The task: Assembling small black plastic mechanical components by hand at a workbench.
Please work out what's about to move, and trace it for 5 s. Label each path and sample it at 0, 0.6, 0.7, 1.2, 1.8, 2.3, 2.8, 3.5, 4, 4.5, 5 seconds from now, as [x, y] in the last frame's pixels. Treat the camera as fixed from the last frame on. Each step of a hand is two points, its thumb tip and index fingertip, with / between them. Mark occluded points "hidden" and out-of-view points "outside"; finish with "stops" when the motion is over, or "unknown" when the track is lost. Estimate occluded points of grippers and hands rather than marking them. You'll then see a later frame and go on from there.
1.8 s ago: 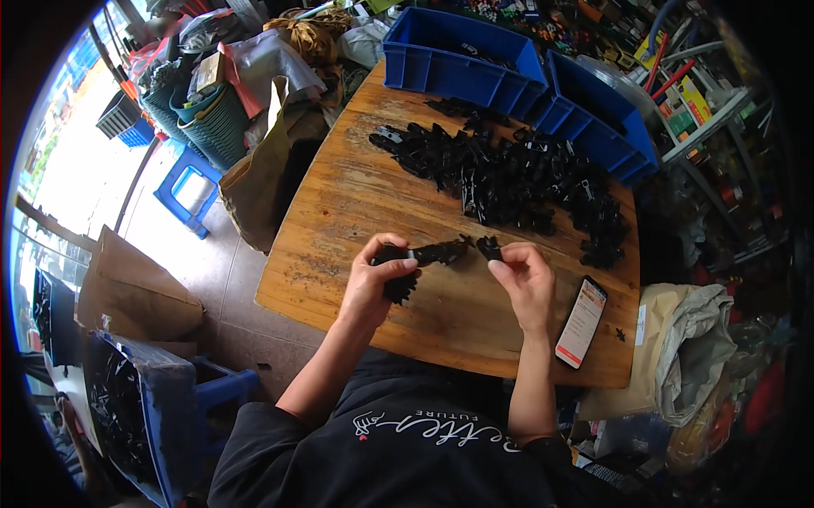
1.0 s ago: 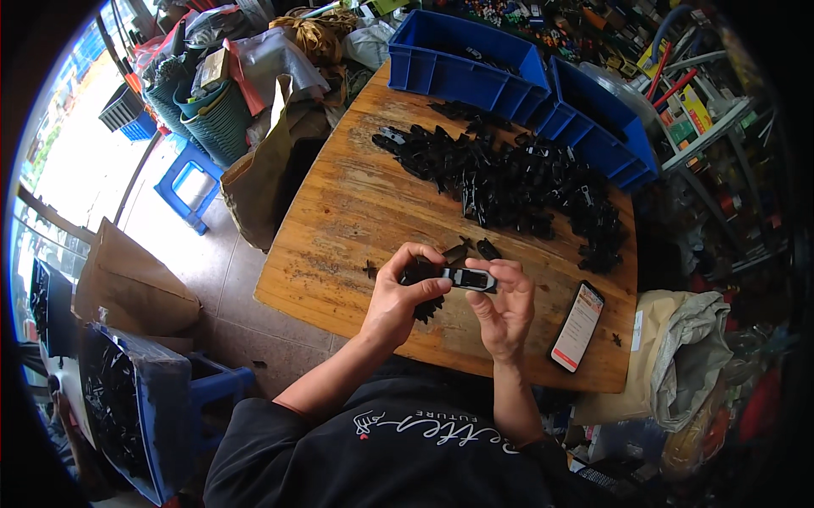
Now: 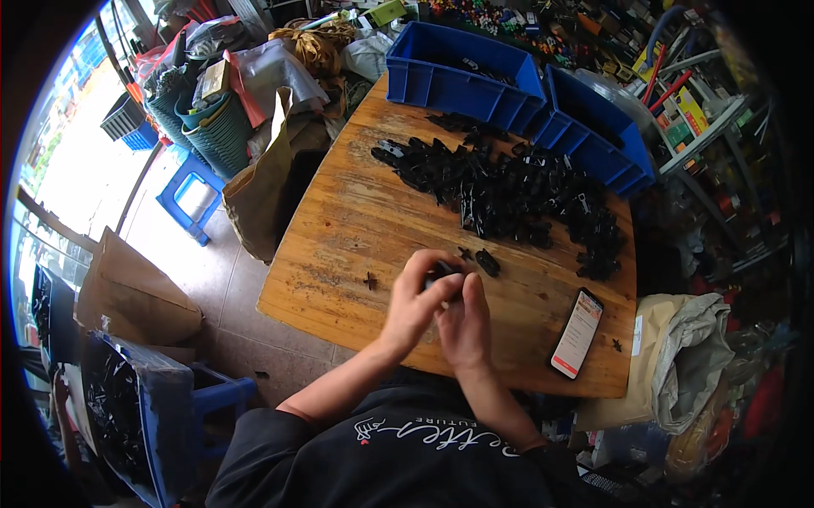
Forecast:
stack of black plastic clips: [441, 276] [615, 112] [622, 106] hidden hidden hidden hidden hidden hidden hidden hidden
left hand: [456, 280]/[450, 262] [403, 149]/[389, 130] [410, 170]/[402, 154] [413, 215]/[419, 201] [413, 264]/[421, 254] [417, 259]/[424, 246] [410, 256]/[418, 245] stops
right hand: [477, 278]/[449, 262] [633, 120]/[610, 109] [642, 106]/[619, 103] [475, 253]/[474, 231] [533, 247]/[536, 230] [587, 215]/[596, 215] [625, 317]/[627, 306] [609, 332]/[617, 315] [604, 337]/[608, 319] [594, 379]/[594, 362] [587, 381]/[586, 366]

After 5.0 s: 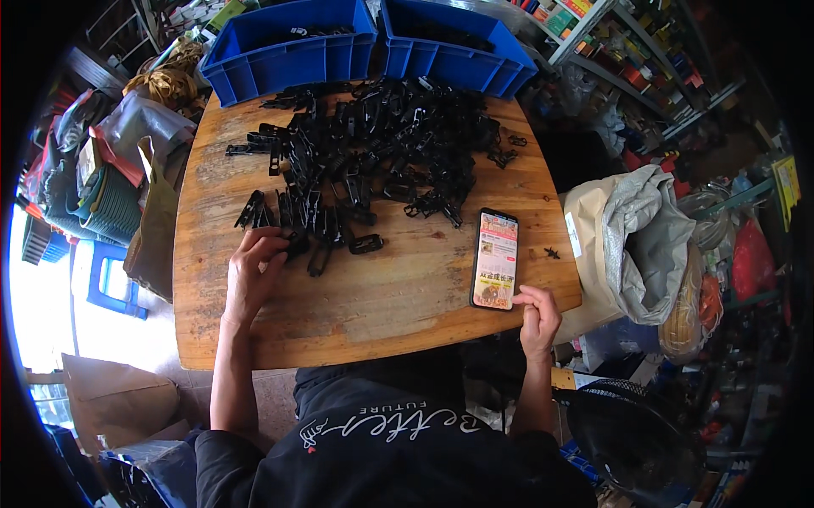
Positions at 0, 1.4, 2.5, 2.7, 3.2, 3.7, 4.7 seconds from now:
left hand: [279, 256]/[283, 244] [279, 257]/[281, 245] outside unknown
right hand: [532, 304]/[524, 290] [524, 304]/[512, 300] [533, 287]/[522, 280] [535, 290]/[525, 282] [533, 297]/[521, 288] [525, 300]/[512, 294] [536, 290]/[525, 283]

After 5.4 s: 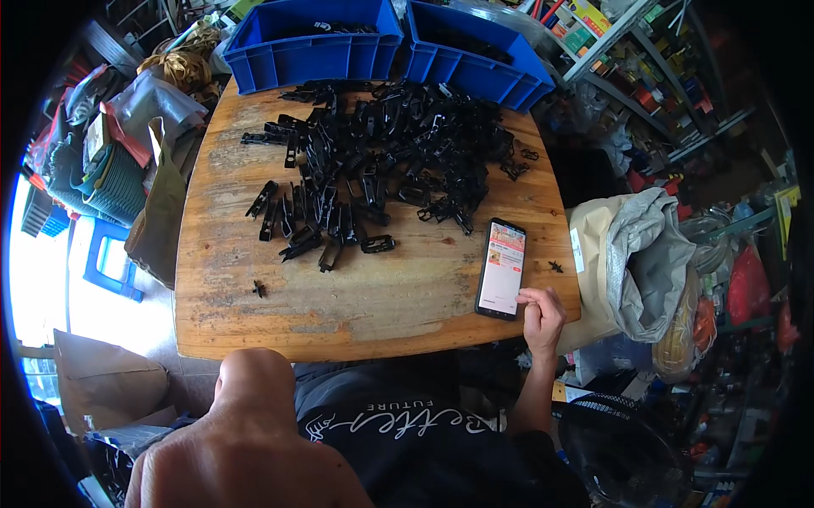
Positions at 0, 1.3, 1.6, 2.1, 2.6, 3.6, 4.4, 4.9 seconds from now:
black plastic clip: [301, 248] hidden hidden hidden [309, 244] [338, 291] [349, 287] [351, 283]
right hand: [535, 299]/[526, 294] [420, 263]/[411, 256] [412, 245]/[410, 236] [400, 255]/[401, 248] [384, 266]/[393, 260] [353, 308]/[354, 281] [361, 301]/[363, 281] [363, 296]/[366, 278]

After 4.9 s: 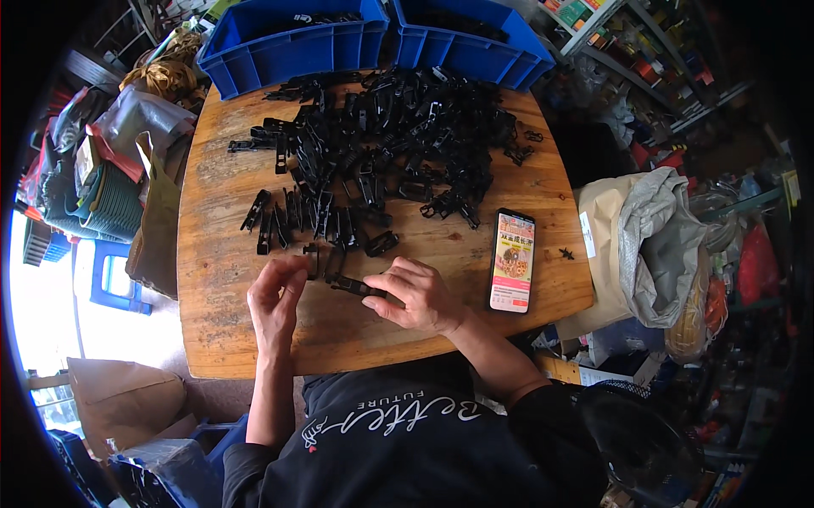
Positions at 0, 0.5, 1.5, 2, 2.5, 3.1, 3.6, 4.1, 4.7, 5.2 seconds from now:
black plastic clip: [356, 287] [357, 285] [372, 304] [374, 304] [375, 305] [375, 306] [376, 305] [375, 304] [375, 305] [365, 300]
left hand: [299, 273]/[302, 264] [301, 273]/[304, 265] [363, 297]/[364, 277] [363, 298]/[363, 278] [364, 299]/[367, 279] [366, 300]/[368, 280] [366, 301]/[367, 279] [366, 300]/[369, 278] [367, 299]/[368, 278] [354, 295]/[356, 271]
right hand: [369, 301]/[371, 283] [371, 300]/[373, 281] [507, 272]/[521, 254] [538, 267]/[541, 253] [541, 269]/[542, 254] [535, 270]/[532, 256] [541, 271]/[542, 259] [515, 284]/[517, 271] [507, 289]/[513, 274] [516, 285]/[521, 274]

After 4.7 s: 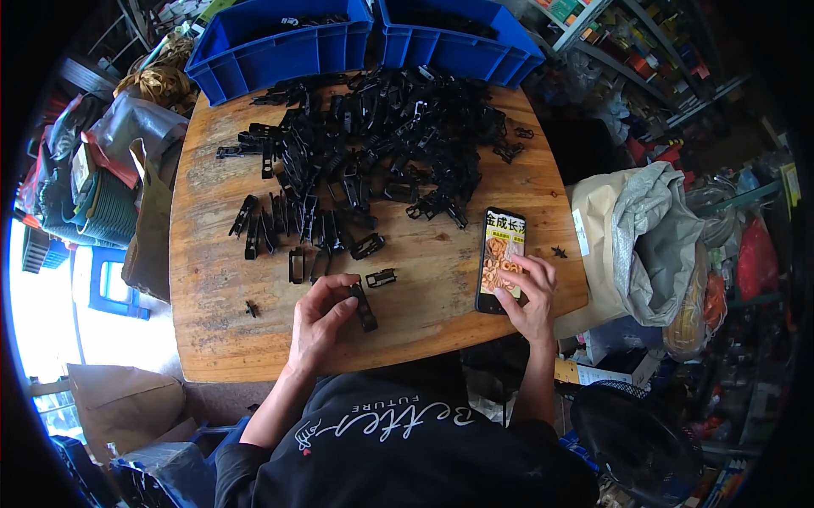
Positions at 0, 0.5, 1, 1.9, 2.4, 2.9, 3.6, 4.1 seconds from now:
black plastic clip: [362, 307] [352, 303] [347, 298] [350, 300] [349, 300] [351, 300] [352, 301] [344, 300]
left hand: [354, 302]/[355, 281] [340, 298]/[343, 274] [334, 294]/[333, 266] [336, 294]/[334, 269] [336, 294]/[335, 269] [336, 294]/[336, 269] [338, 295]/[337, 269] [329, 292]/[329, 265]
right hand: [498, 289]/[503, 274] [506, 285]/[511, 274] [537, 273]/[529, 270] [531, 267]/[520, 259] [536, 264]/[523, 256] [537, 265]/[525, 260] [498, 287]/[504, 269] [499, 285]/[504, 266]

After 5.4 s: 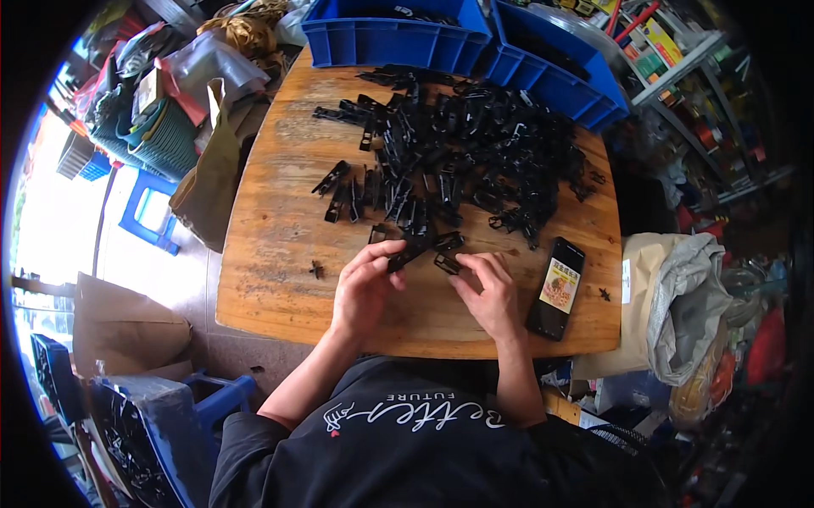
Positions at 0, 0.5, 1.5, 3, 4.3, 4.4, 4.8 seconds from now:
black plastic clip: [407, 254] [413, 253] [411, 266] [399, 250] [323, 224] [302, 208] [316, 221]
left hand: [380, 257]/[399, 243] [393, 266]/[402, 242] [414, 277]/[416, 247] [393, 268]/[393, 236] [329, 226]/[334, 216] [324, 219]/[319, 206] [330, 221]/[327, 209]
right hand: [457, 278]/[462, 258] [443, 270]/[444, 254] [433, 254]/[445, 231] [449, 263]/[458, 230] [411, 293]/[417, 260] [434, 276]/[440, 250] [476, 250]/[480, 244]

